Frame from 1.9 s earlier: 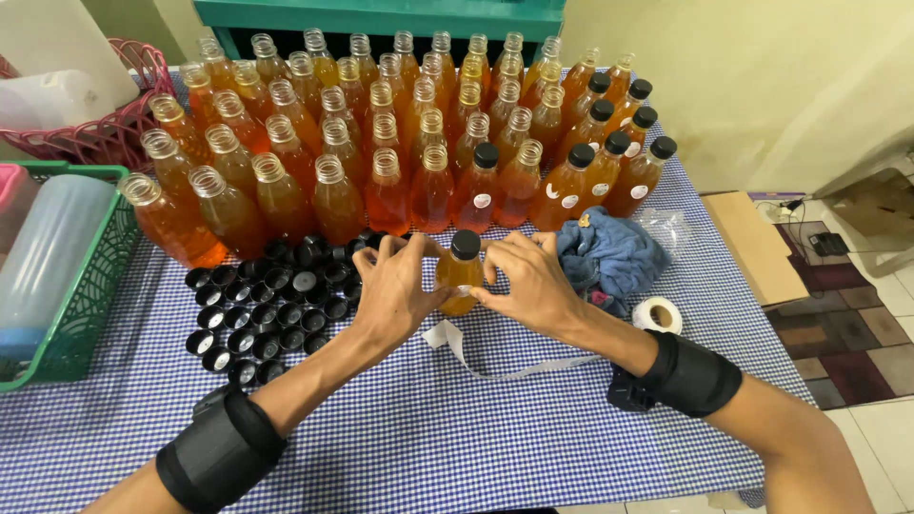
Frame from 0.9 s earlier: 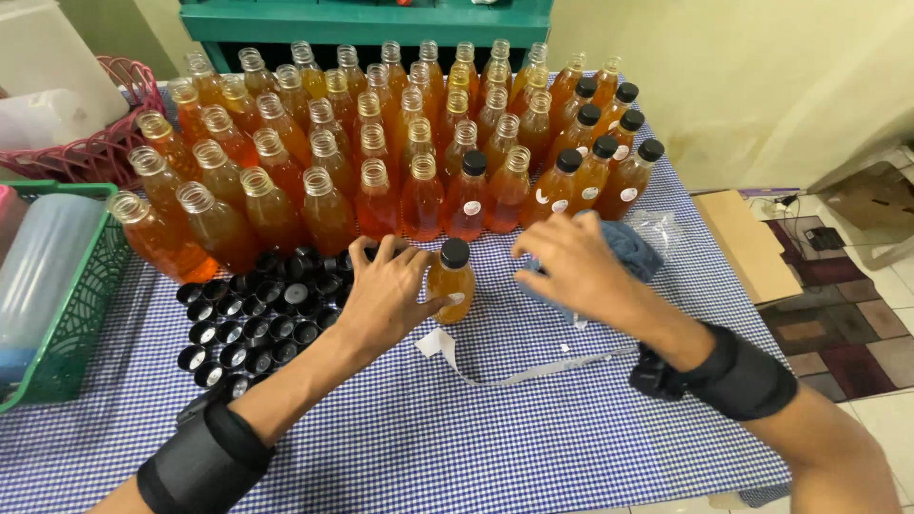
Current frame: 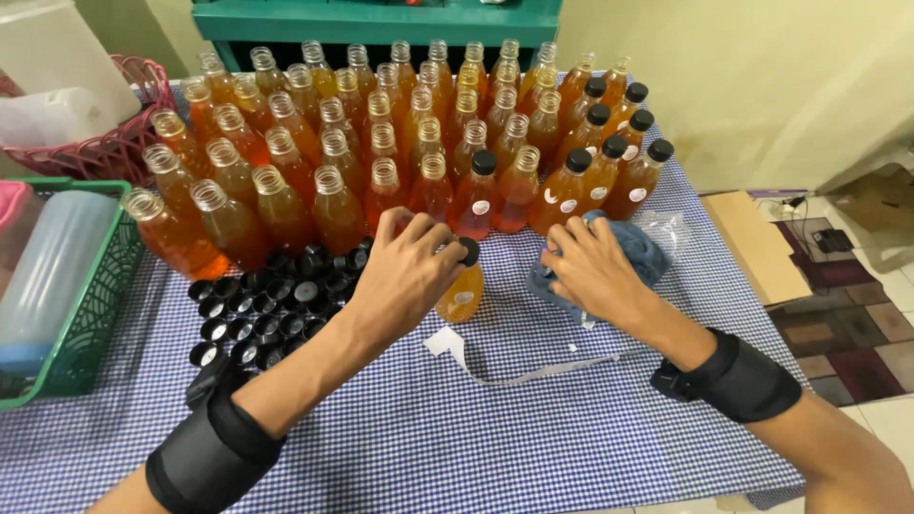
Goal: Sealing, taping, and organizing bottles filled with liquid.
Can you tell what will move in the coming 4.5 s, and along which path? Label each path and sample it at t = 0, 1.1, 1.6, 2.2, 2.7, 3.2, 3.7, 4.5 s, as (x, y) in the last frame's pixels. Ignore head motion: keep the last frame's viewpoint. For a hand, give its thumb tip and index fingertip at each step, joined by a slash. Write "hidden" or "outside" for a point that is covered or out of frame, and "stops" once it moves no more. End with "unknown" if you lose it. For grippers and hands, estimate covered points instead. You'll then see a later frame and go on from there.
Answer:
crumpled blue cloth: (607, 267) (547, 295) (539, 292) stops
left hand: (457, 265)/(454, 254) (442, 265)/(452, 257) (440, 267)/(452, 257) (439, 265)/(451, 257) (451, 267)/(447, 259) (438, 268)/(450, 257) stops
right hand: (555, 286)/(552, 260) (500, 280)/(497, 266) (490, 270)/(486, 257) (491, 278)/(492, 261) (495, 288)/(491, 277) (488, 273)/(482, 260) (488, 272)/(485, 247) (489, 294)/(488, 278)

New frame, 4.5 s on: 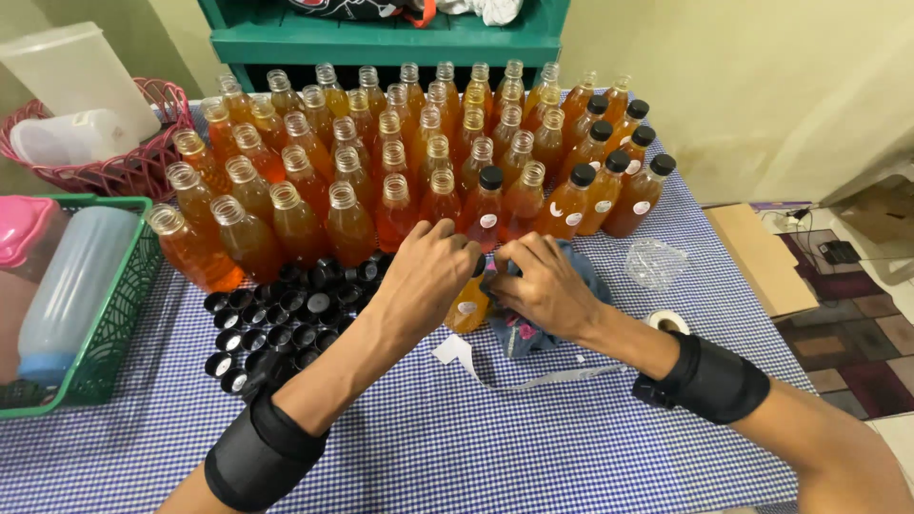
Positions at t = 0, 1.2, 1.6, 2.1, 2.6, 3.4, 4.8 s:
yellow-orange bottle with black cap: (468, 300) (468, 298) (468, 297) (469, 298) (465, 292) (483, 234) (554, 169)
left hand: (449, 274)/(460, 267) (448, 272)/(458, 260) (448, 278)/(458, 263) (447, 275)/(458, 260) (451, 265)/(449, 249) (484, 206)/(471, 184) (546, 133)/(545, 114)
right hand: (495, 300)/(493, 285) (496, 293)/(501, 283) (495, 304)/(494, 293) (499, 310)/(496, 296) (489, 286)/(490, 249) (502, 226)/(513, 190) (575, 152)/(584, 130)

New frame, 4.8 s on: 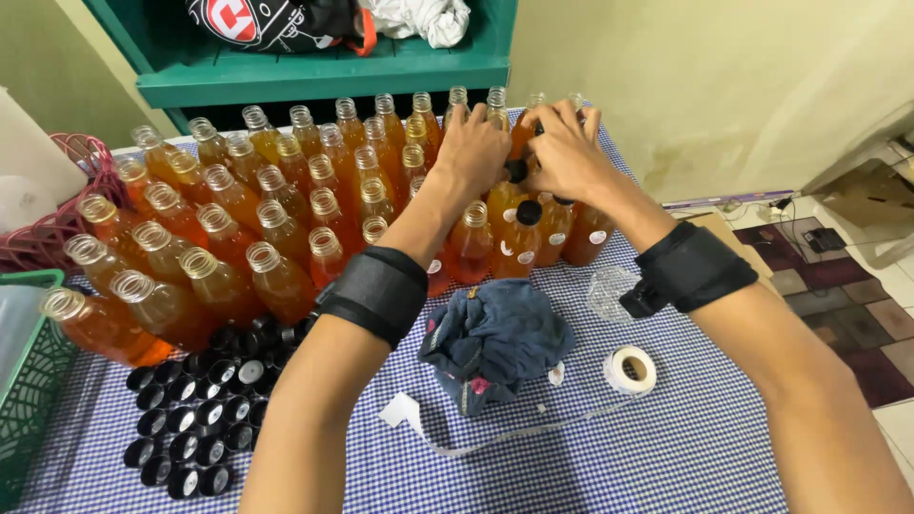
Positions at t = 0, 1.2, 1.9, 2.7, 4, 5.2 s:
dark amber bottle: hidden (503, 148) (499, 122) (398, 300) (380, 356) (382, 371)
left hand: (494, 166)/(491, 147) (483, 136)/(483, 121) (495, 90)/(496, 68) (384, 264)/(376, 248) (359, 365)/(358, 323) (373, 341)/(358, 297)
right hand: (524, 186)/(532, 163) (533, 132)/(523, 137) (528, 80)/(530, 65) (417, 284)/(426, 238) (397, 346)/(405, 309) (407, 346)/(414, 302)

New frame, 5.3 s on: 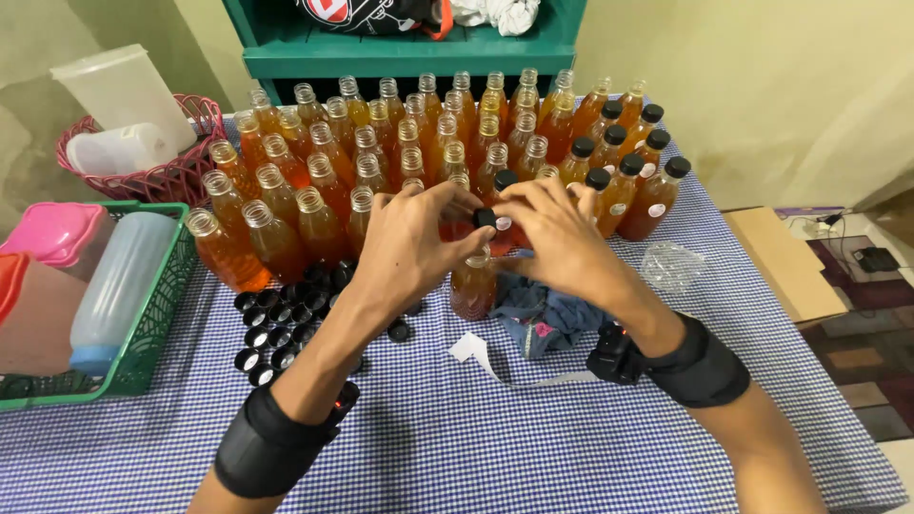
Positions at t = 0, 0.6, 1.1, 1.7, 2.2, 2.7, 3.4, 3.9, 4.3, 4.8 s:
black screw cap: (484, 218) (498, 224) (485, 243) stops
left hand: (488, 238)/(471, 207) (496, 240)/(474, 215) (474, 278)/(463, 243) (473, 281)/(459, 266) stops
right hand: (496, 269)/(497, 213) (502, 248)/(495, 206) (493, 265)/(482, 228) (481, 263)/(475, 233) (481, 260)/(478, 232) (482, 258)/(479, 230) (488, 258)/(475, 233) (490, 258)/(471, 237) (493, 268)/(469, 240) (491, 262)/(479, 235)

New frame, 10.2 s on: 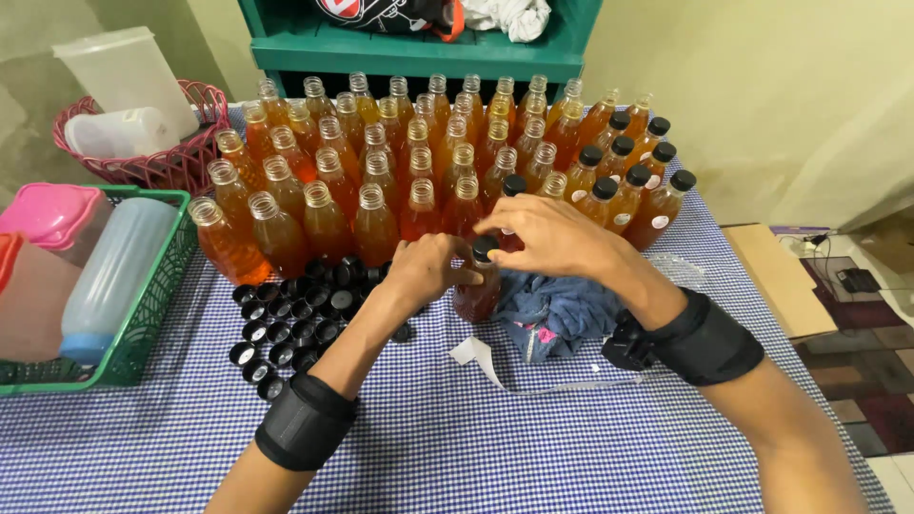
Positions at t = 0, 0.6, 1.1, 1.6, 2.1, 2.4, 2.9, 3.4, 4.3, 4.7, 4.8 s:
left hand: (474, 283)/(470, 268) (476, 284)/(469, 266) (477, 284)/(470, 266) (477, 285)/(469, 268) (477, 284)/(468, 268) (476, 284)/(469, 264) (496, 327)/(491, 277) (580, 402)/(570, 362) (555, 399)/(549, 388) (549, 407)/(544, 390) (550, 409)/(550, 386)
right hand: (494, 258)/(482, 228) (483, 264)/(505, 242) (485, 272)/(495, 235) (489, 270)/(498, 238) (486, 269)/(491, 241) (498, 275)/(493, 236) (605, 336)/(602, 290) (647, 395)/(643, 354) (610, 403)/(603, 370) (599, 397)/(598, 377) (597, 397)/(596, 379)

